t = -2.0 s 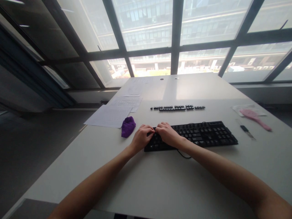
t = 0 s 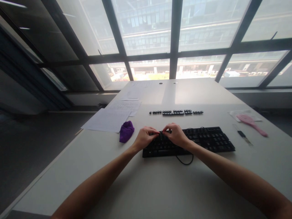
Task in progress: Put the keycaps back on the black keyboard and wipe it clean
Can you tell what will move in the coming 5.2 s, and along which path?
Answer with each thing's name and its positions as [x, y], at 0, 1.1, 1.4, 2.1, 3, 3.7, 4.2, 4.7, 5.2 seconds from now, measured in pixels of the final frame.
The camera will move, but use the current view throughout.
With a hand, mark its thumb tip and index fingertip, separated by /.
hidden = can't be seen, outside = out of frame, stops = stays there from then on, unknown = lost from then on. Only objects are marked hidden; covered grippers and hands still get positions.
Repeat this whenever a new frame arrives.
black keycap: [163, 114] [163, 114] [163, 114] [163, 114] [163, 114] [162, 116] [167, 133] stops
black keycap: [166, 114] [166, 114] [166, 114] [166, 114] [166, 114] [165, 115] [170, 133] stops
left hand: [159, 135]/[160, 134] [159, 137]/[161, 136] [159, 136]/[161, 137] [159, 137]/[162, 138] [159, 118]/[161, 116] [162, 117]/[163, 117] [167, 136]/[169, 134] [166, 135]/[169, 135] [166, 137]/[169, 137]
right hand: [164, 133]/[163, 133] [164, 136]/[164, 139] [164, 136]/[164, 139] [164, 136]/[164, 141] [170, 116]/[168, 118] [166, 115]/[165, 118] [170, 134]/[170, 135] [171, 135]/[170, 137] [171, 135]/[170, 137]

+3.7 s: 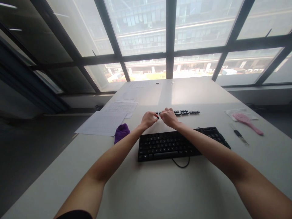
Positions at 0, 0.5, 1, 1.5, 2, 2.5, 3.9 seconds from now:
black keycap: [158, 117] [162, 135] [162, 136] [163, 137] [163, 138] hidden hidden
black keycap: [161, 116] [165, 135] [165, 136] [165, 137] [166, 138] hidden hidden
black keycap: hidden [165, 117] [165, 117] [165, 117] [165, 117] [165, 117] [168, 132]
black keycap: hidden [167, 117] [167, 117] [167, 117] [167, 117] [167, 117] [177, 133]
left hand: [158, 119]/[159, 118] [162, 139]/[164, 136] [162, 138]/[165, 137] [162, 139]/[164, 139] [162, 140]/[164, 141] [161, 128]/[162, 127] [168, 133]/[169, 134]
right hand: [162, 117]/[161, 120] [166, 136]/[166, 137] [166, 137]/[166, 139] [167, 137]/[166, 140] [167, 138]/[166, 142] [169, 127]/[168, 128] [178, 133]/[177, 135]

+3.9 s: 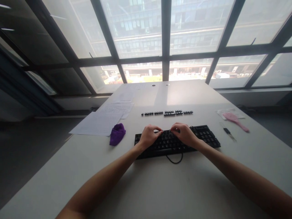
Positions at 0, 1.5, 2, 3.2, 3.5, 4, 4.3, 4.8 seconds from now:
black keycap: [165, 116] [165, 116] [165, 116] [164, 115] [164, 114] [169, 127] [170, 131] [171, 134]
black keycap: [167, 116] [167, 116] [167, 116] [167, 115] [167, 114] [172, 124] [174, 131] [174, 133]
left hand: [162, 132]/[163, 132] [164, 136]/[166, 137] [164, 136]/[166, 138] [164, 115]/[165, 115] [164, 115]/[166, 116] [169, 127]/[169, 127] [171, 132]/[171, 133] [171, 134]/[171, 135]
right hand: [172, 131]/[171, 133] [168, 135]/[167, 136] [168, 134]/[168, 140] [169, 114]/[167, 115] [168, 113]/[167, 116] [173, 123]/[172, 124] [175, 133]/[174, 134] [176, 133]/[174, 134]

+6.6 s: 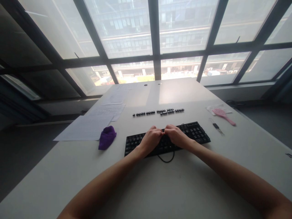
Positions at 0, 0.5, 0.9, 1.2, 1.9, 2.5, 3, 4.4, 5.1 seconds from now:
black keycap: [162, 115] [162, 115] [162, 115] [162, 114] [161, 117] [167, 129] [166, 131] [167, 132] hidden
black keycap: [164, 114] [164, 114] [164, 114] [164, 114] [165, 113] [171, 128] [171, 129] [170, 131] hidden
left hand: [163, 133]/[163, 140] [163, 134]/[164, 137] [160, 134]/[160, 136] [160, 116]/[161, 116] [162, 118]/[162, 116] [166, 132]/[168, 130] [165, 132]/[167, 132] [167, 132]/[169, 135] [168, 112]/[169, 111]
right hand: [168, 133]/[167, 139] [168, 132]/[165, 137] [166, 126]/[163, 128] [168, 111]/[167, 114] [167, 114]/[166, 115] [173, 129]/[172, 129] [173, 131]/[171, 131] [175, 131]/[171, 135] [174, 112]/[172, 113]

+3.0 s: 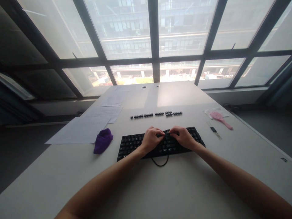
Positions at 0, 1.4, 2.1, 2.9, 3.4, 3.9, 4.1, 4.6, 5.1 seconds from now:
black keycap: [167, 116] [167, 116] [167, 115] [170, 116] [175, 132] stops
black keycap: [169, 116] [169, 116] [169, 116] [176, 118] [179, 131] stops
left hand: [164, 136]/[166, 136] [165, 136]/[167, 138] [167, 115]/[167, 114] [170, 118]/[171, 117] [174, 134]/[176, 133] [176, 135]/[179, 134] [176, 135]/[178, 133] [177, 134]/[178, 136] [176, 135]/[178, 137]
right hand: [171, 134]/[169, 135] [174, 135]/[169, 139] [172, 115]/[170, 116] [177, 118]/[176, 119] [181, 132]/[179, 133] [181, 133]/[178, 135] stops

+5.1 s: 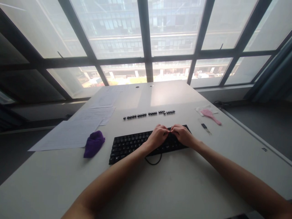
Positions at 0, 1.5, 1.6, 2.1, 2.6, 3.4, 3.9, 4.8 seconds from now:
black keycap: [165, 114] [171, 121] [173, 127] [175, 130] [175, 130] [174, 130] hidden hidden
black keycap: [167, 113] [176, 122] [176, 126] [179, 129] stops
left hand: [169, 134]/[171, 136] [171, 121]/[172, 121] [173, 127]/[174, 126] [175, 131]/[176, 132] [175, 131]/[176, 134] stops
right hand: [173, 132]/[171, 135] [177, 122]/[176, 122] [178, 127]/[177, 127] [181, 130]/[179, 130] [181, 129]/[179, 133] stops

